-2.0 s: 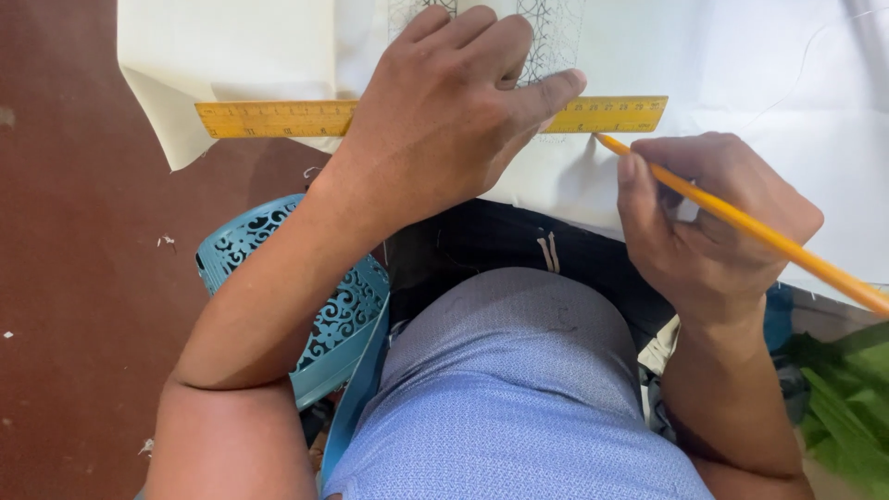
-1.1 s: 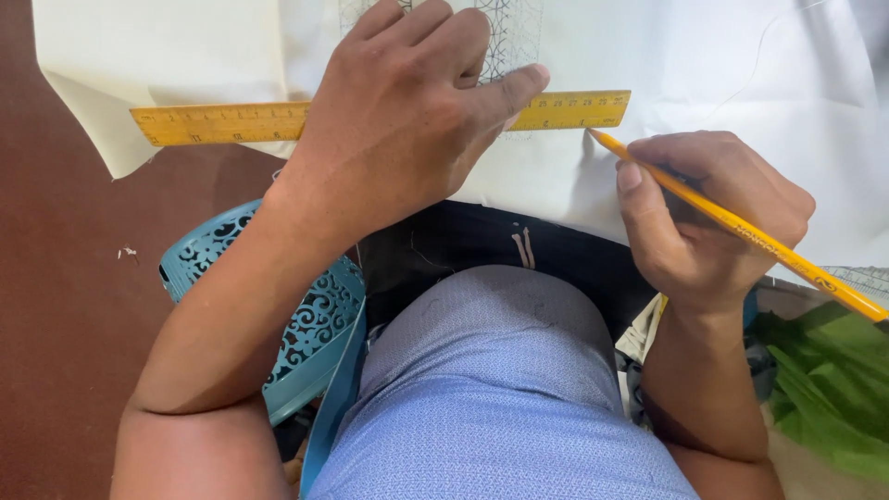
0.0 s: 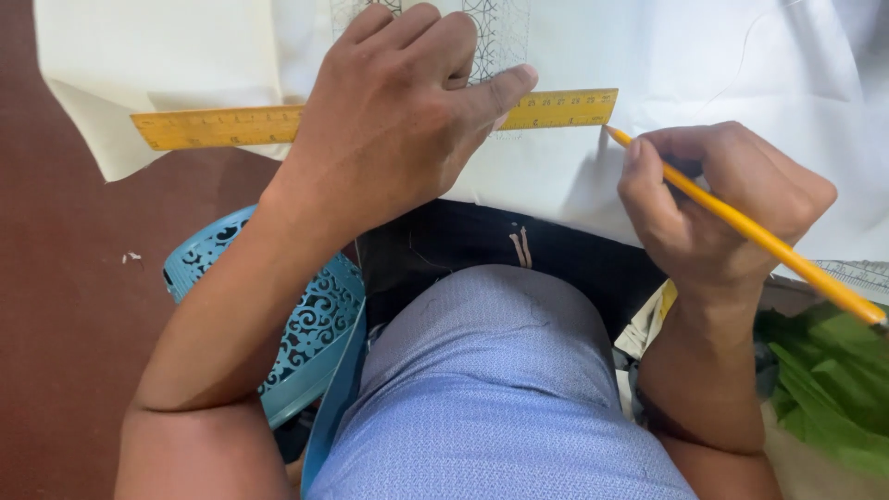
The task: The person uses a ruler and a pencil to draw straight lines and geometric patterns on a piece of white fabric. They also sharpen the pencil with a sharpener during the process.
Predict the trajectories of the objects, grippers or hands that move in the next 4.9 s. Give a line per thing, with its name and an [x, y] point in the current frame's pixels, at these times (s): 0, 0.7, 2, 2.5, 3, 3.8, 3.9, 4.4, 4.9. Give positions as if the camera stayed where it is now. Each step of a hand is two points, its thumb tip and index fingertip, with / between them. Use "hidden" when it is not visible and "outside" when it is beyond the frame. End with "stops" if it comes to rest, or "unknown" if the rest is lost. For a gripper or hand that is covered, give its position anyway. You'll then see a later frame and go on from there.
yellow ruler: [378, 119] [175, 203] hidden [439, 85] [402, 105] [400, 139] [402, 139] [401, 136] [392, 140]
yellow pencil with red eraser: [743, 225] [784, 327] [862, 171] [763, 233] [766, 304] outside [643, 462] [715, 258] [700, 243]
white fabric with drawn patterns: [556, 69] [569, 71] [576, 55] [570, 99] [537, 137] stops
left hand: [502, 89]/[529, 70] [272, 106]/[239, 108] unknown
right hand: [648, 128]/[657, 164] [770, 245]/[798, 198] outside [723, 204]/[774, 166] [728, 266]/[757, 223] outside outside/[500, 452] [634, 203]/[638, 186] [602, 167]/[604, 165]

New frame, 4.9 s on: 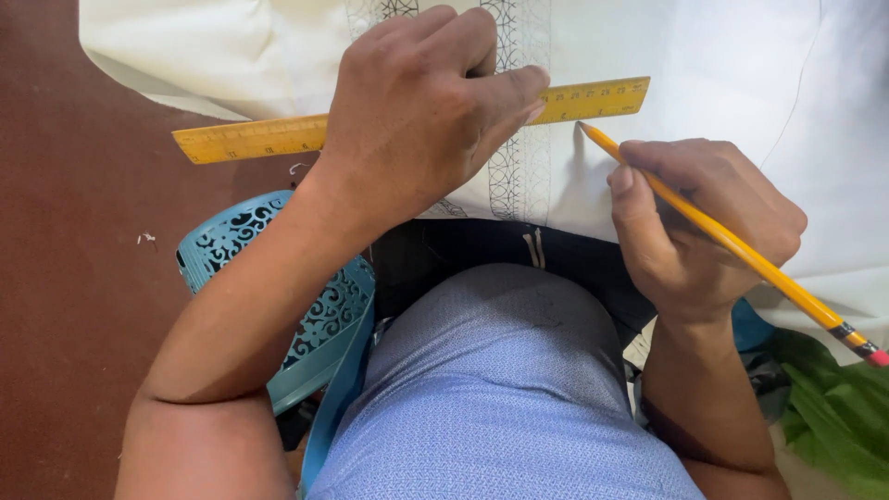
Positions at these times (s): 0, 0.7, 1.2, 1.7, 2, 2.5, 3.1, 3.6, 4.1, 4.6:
yellow ruler: [414, 121] [406, 121] [403, 119] [401, 118] [396, 120] [397, 119] [384, 124] [395, 118] [415, 128] [405, 60]
yellow pencil with red eraser: [729, 242] [739, 217] [742, 226] [754, 233] [773, 237] [743, 242] [779, 221] [772, 219] [766, 241] [734, 352]
white fabric with drawn patterns: [556, 125] [556, 125] [556, 125] [556, 125] [556, 125] [556, 125] [556, 125] [556, 125] [556, 125] [577, 83]
left hand: [538, 89]/[523, 86] [531, 83]/[507, 96] [521, 71]/[501, 95] [529, 71]/[508, 87] [521, 77]/[497, 100] [520, 71]/[501, 94] [508, 73]/[487, 100] [520, 70]/[508, 86] [529, 95]/[534, 87] [526, 30]/[531, 21]
right hand: [630, 158]/[632, 157] [672, 144]/[673, 173] [649, 145]/[659, 145] [648, 120]/[665, 159] [676, 149]/[689, 142] [641, 139]/[648, 144] [702, 126]/[699, 153] [673, 135]/[684, 135] [744, 176]/[788, 68] [706, 287]/[745, 207]

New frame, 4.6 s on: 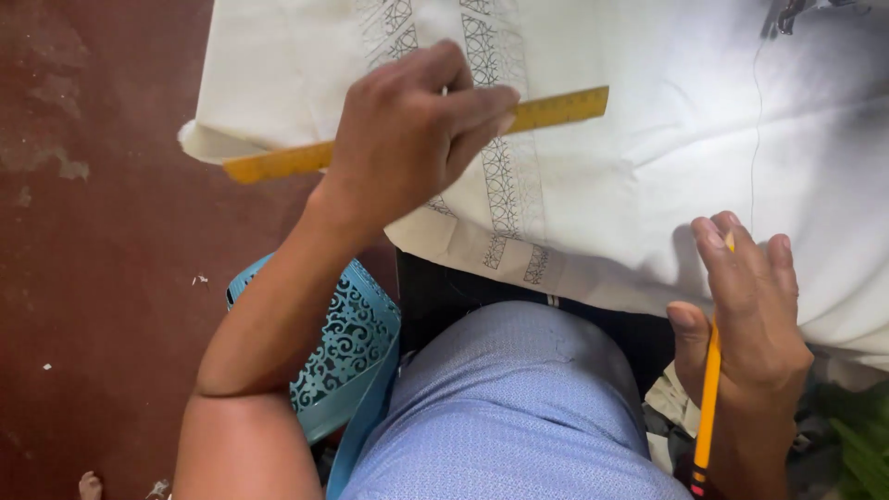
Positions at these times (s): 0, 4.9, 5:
yellow pencil with red eraser: [714, 364] [707, 191] [710, 194]
right hand: [680, 304]/[707, 234] [620, 124]/[620, 127] [614, 114]/[626, 133]

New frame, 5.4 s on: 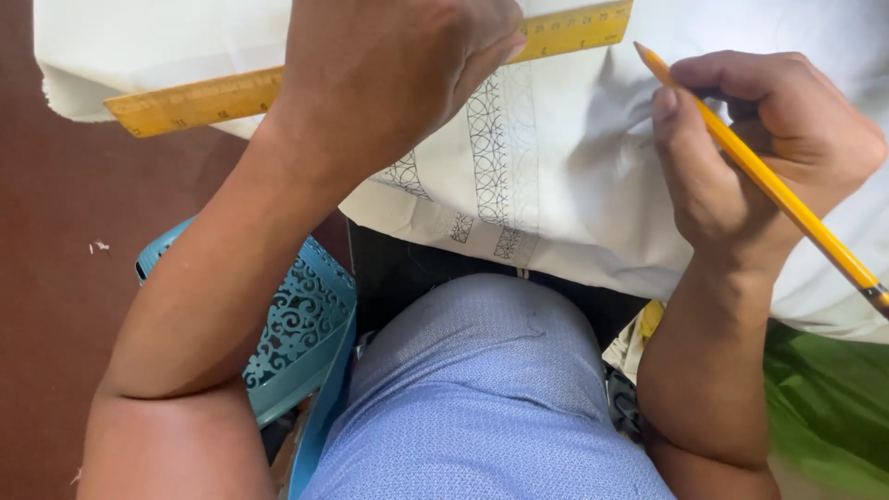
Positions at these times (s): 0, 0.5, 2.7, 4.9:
yellow ruler: [375, 68] [377, 67] outside outside
yellow pencil with red eraser: [764, 176] [754, 163] [708, 297] outside
white fabric with drawn patterns: [556, 122] [556, 122] [532, 70] [535, 78]
left hand: [503, 6]/[444, 58] [509, 18]/[452, 50] outside outside
right hand: [669, 84]/[683, 78] [659, 81]/[663, 76] [672, 234]/[697, 159] outside

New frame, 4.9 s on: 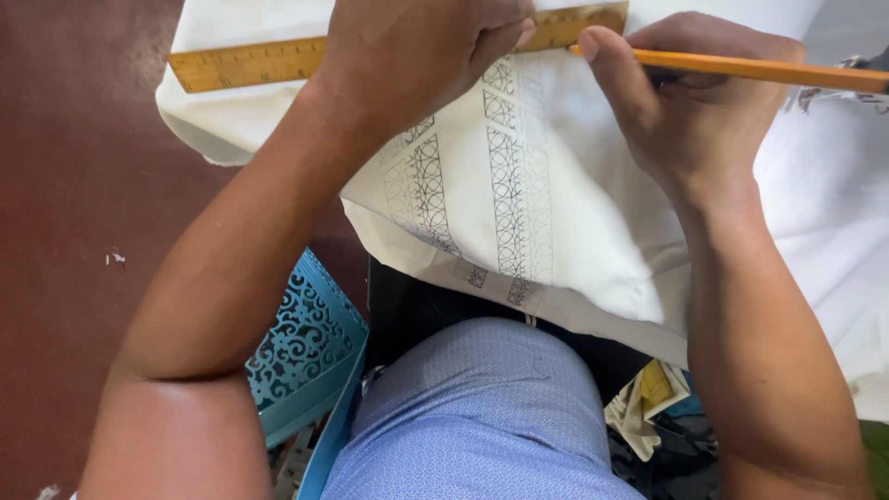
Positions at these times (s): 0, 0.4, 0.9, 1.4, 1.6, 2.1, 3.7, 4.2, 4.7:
yellow ruler: [400, 49] [402, 44] [400, 47] [398, 44] [403, 45] [399, 46] [499, 91] [521, 90] [526, 67]
yellow pencil with red eraser: [736, 68] [760, 92] [750, 92] [775, 73] [785, 106] [778, 92] hidden hidden hidden
left hand: [520, 9]/[475, 39] [518, 6]/[476, 37] [521, 14]/[492, 29] [517, 14]/[467, 47] [518, 14]/[473, 46] [518, 12]/[460, 45] [481, 98]/[493, 6] [527, 150]/[525, 38] [534, 122]/outside
right hand: [595, 22]/[618, 63] [635, 45]/[635, 44] [629, 46]/[628, 57] [638, 16]/[650, 59] [657, 38]/[663, 41] [653, 44]/[652, 47] unknown

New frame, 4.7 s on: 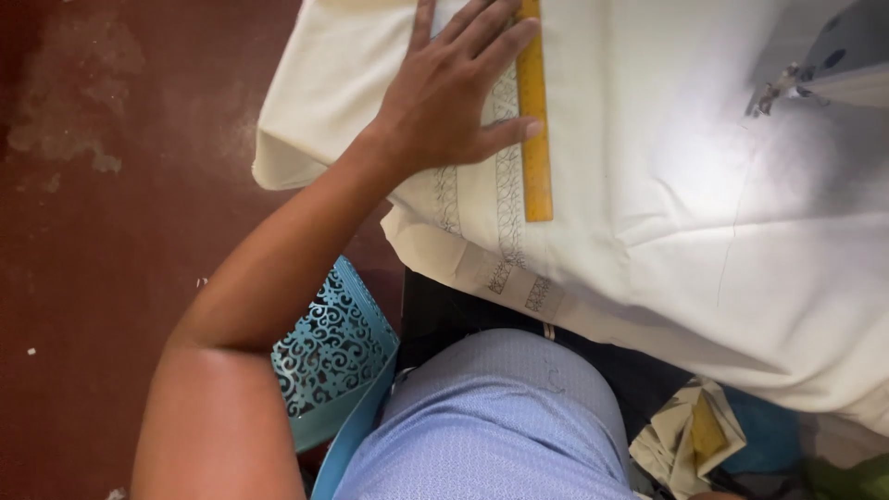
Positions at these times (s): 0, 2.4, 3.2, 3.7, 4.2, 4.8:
yellow ruler: [531, 76] hidden hidden [549, 72] stops
right hand: [811, 474]/[811, 490] [609, 244]/[611, 232] [610, 238]/[604, 234] [607, 242]/[606, 232] [604, 245]/[604, 232] [597, 241]/[596, 229]

